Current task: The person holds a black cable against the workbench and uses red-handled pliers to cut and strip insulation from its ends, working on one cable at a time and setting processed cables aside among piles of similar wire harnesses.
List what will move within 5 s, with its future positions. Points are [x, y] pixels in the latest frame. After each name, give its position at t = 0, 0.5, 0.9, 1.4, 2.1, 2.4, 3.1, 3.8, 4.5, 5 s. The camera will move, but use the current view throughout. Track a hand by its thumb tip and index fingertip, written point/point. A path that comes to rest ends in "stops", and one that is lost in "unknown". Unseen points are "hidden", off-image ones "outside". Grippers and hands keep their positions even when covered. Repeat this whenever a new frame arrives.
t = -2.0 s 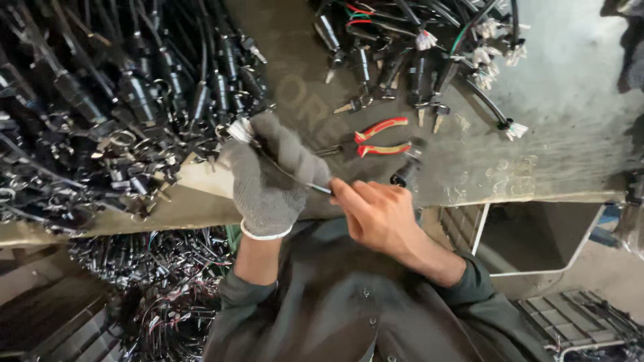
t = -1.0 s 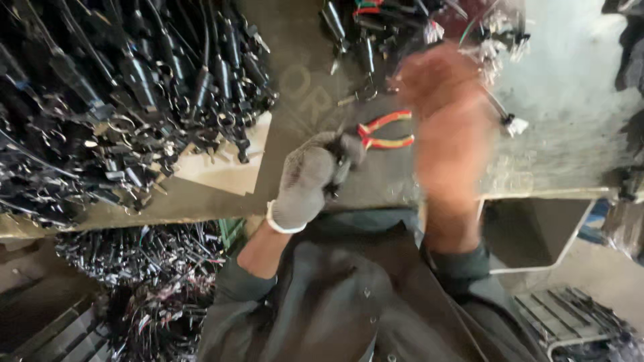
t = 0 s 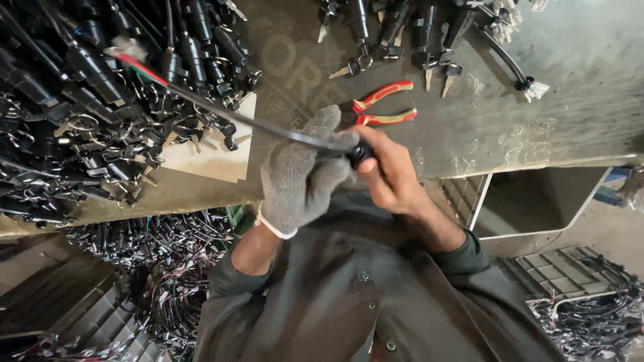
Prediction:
red-handled pliers: [362, 112] [362, 112] [362, 112] [379, 114] [382, 160] [385, 150] [389, 160] [390, 160] [391, 96] [391, 96]
black cable with key switch: [287, 134] [303, 146] [297, 109] [311, 88] [395, 137] [400, 126] [395, 110] [421, 123] hidden hidden
left hand: [346, 165]/[342, 136] [375, 174]/[380, 139] [380, 172]/[378, 170] [328, 138]/[341, 121] [345, 172]/[346, 134] [375, 201]/[357, 131] [356, 165]/[344, 136] [377, 192]/[375, 136] [158, 74]/[49, 25] [375, 143]/[354, 92]
right hand: [361, 159]/[352, 132] [375, 161]/[358, 146] [381, 186]/[357, 182] [367, 146]/[390, 89] [353, 156]/[382, 140] [376, 137]/[379, 127] [385, 159]/[399, 147] [364, 165]/[379, 145] unknown

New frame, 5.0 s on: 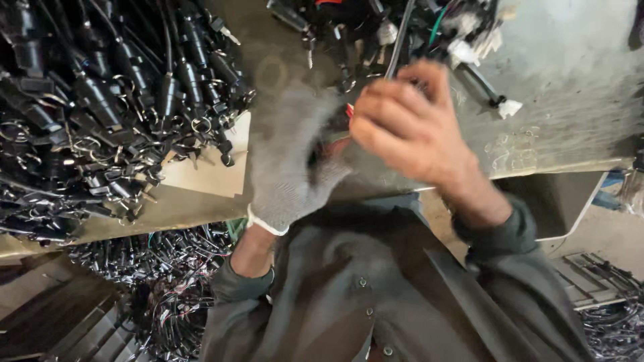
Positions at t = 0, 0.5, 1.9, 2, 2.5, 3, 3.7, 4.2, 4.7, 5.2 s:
red-handled pliers: [349, 115] [349, 115] [349, 115] [349, 115] [349, 115] [349, 115] [349, 115] [349, 115] [349, 115] [372, 119]
black cable with key switch: [392, 68] [291, 154] [397, 197] [414, 206] [298, 119] [278, 180] [324, 112] [290, 174] [332, 93] [332, 110]
left hand: [342, 158]/[319, 115] [289, 217]/[303, 188] [408, 215]/[404, 191] [409, 231]/[413, 209] [289, 158]/[315, 160] [328, 191]/[310, 161] [341, 163]/[321, 131] [347, 215]/[358, 186] [333, 152]/[343, 127] [311, 160]/[323, 145]
right hand: [363, 122]/[365, 124] [396, 52]/[411, 12] [486, 147]/[419, 177] [570, 135]/[490, 176] [365, 112]/[350, 58] [357, 178]/[355, 143] [348, 161]/[343, 161] [360, 207]/[329, 191] [358, 140]/[359, 125] [362, 139]/[373, 111]

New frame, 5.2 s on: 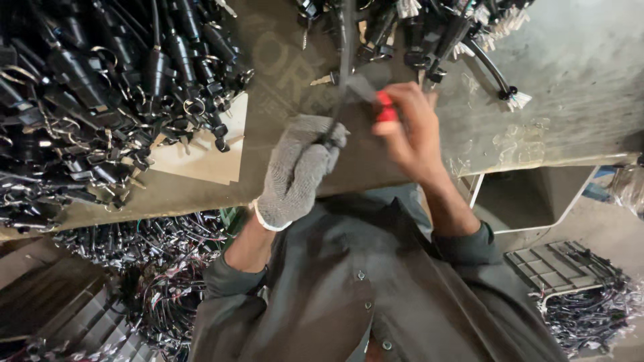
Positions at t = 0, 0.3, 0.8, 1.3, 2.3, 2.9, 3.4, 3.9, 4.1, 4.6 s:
red-handled pliers: [382, 107] [370, 142] [368, 150] [371, 162] [371, 170] [362, 179] [365, 164] [368, 168] stops
black cable with key switch: [340, 96] [391, 132] [372, 117] [381, 123] [399, 146] [409, 159] [406, 159] [408, 157] [409, 156] [413, 162]
left hand: [316, 148]/[329, 133] [327, 167]/[332, 128] [351, 190]/[331, 129] [353, 180]/[331, 137] [346, 205]/[355, 154] [348, 208]/[358, 152] [351, 214]/[362, 159] [352, 216]/[365, 162] [353, 217]/[363, 162] [355, 221]/[366, 167]
right hand: [368, 127]/[380, 97] [357, 148]/[362, 131] [342, 149]/[357, 135] [360, 163]/[366, 143] [342, 170]/[352, 151] [338, 174]/[357, 159] [345, 155]/[348, 137] [358, 169]/[362, 147] [347, 155]/[353, 139] [341, 164]/[360, 148]

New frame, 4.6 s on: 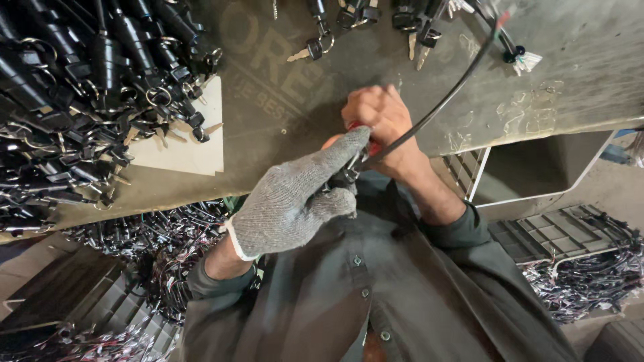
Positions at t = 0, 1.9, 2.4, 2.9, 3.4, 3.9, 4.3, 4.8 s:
red-handled pliers: [366, 147] [364, 99] stops
black cable with key switch: hidden hidden hidden [89, 20] [390, 95] [298, 235] [341, 148] [390, 259]
right hand: [332, 143]/[352, 124] outside unknown

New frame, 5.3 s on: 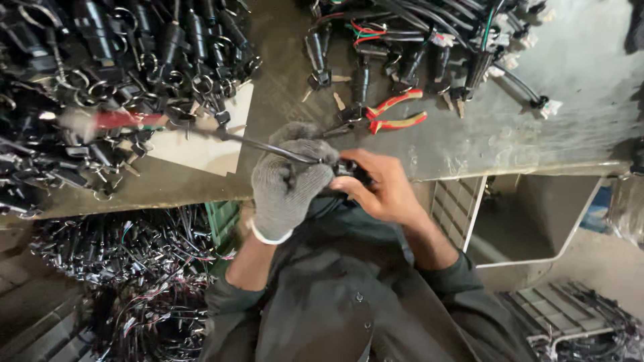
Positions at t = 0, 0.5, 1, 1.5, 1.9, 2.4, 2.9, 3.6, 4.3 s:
red-handled pliers: [376, 120] [376, 120] [376, 120] [376, 120] [376, 120] [376, 120] [373, 124] [356, 173] [361, 178]
black cable with key switch: [287, 154] [275, 179] [280, 167] [306, 146] [328, 150] [328, 145] [301, 119] [380, 156] [363, 145]
left hand: [326, 169]/[322, 153] [334, 187]/[322, 172] [338, 169]/[322, 167] [338, 186]/[318, 147] [364, 196]/[371, 166] [347, 190]/[351, 187] [296, 162]/[308, 152] [321, 192]/[315, 155] [340, 199]/[314, 166]
right hand: [344, 187]/[347, 157] [357, 183]/[343, 159] [350, 180]/[346, 156] [354, 173]/[349, 157] [360, 188]/[349, 183] [349, 200]/[330, 182] [360, 147]/[384, 101] [329, 172]/[355, 157] [338, 175]/[365, 163]

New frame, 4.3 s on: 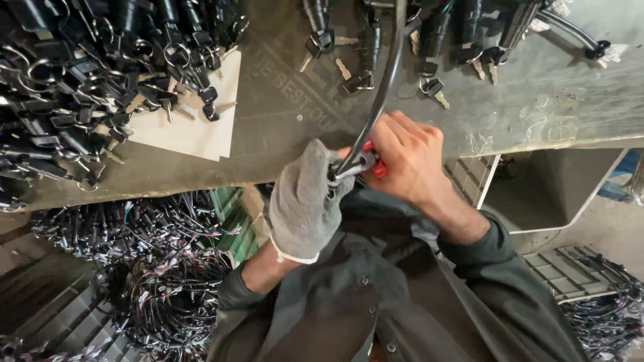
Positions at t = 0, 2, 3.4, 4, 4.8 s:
red-handled pliers: [370, 161] [357, 120] stops
black cable with key switch: hidden hidden [452, 249] [292, 126] [289, 132]
left hand: [345, 179]/[315, 146] [298, 114]/[248, 53] [412, 251]/[422, 235] [323, 161]/[329, 150] [352, 167]/[340, 139]

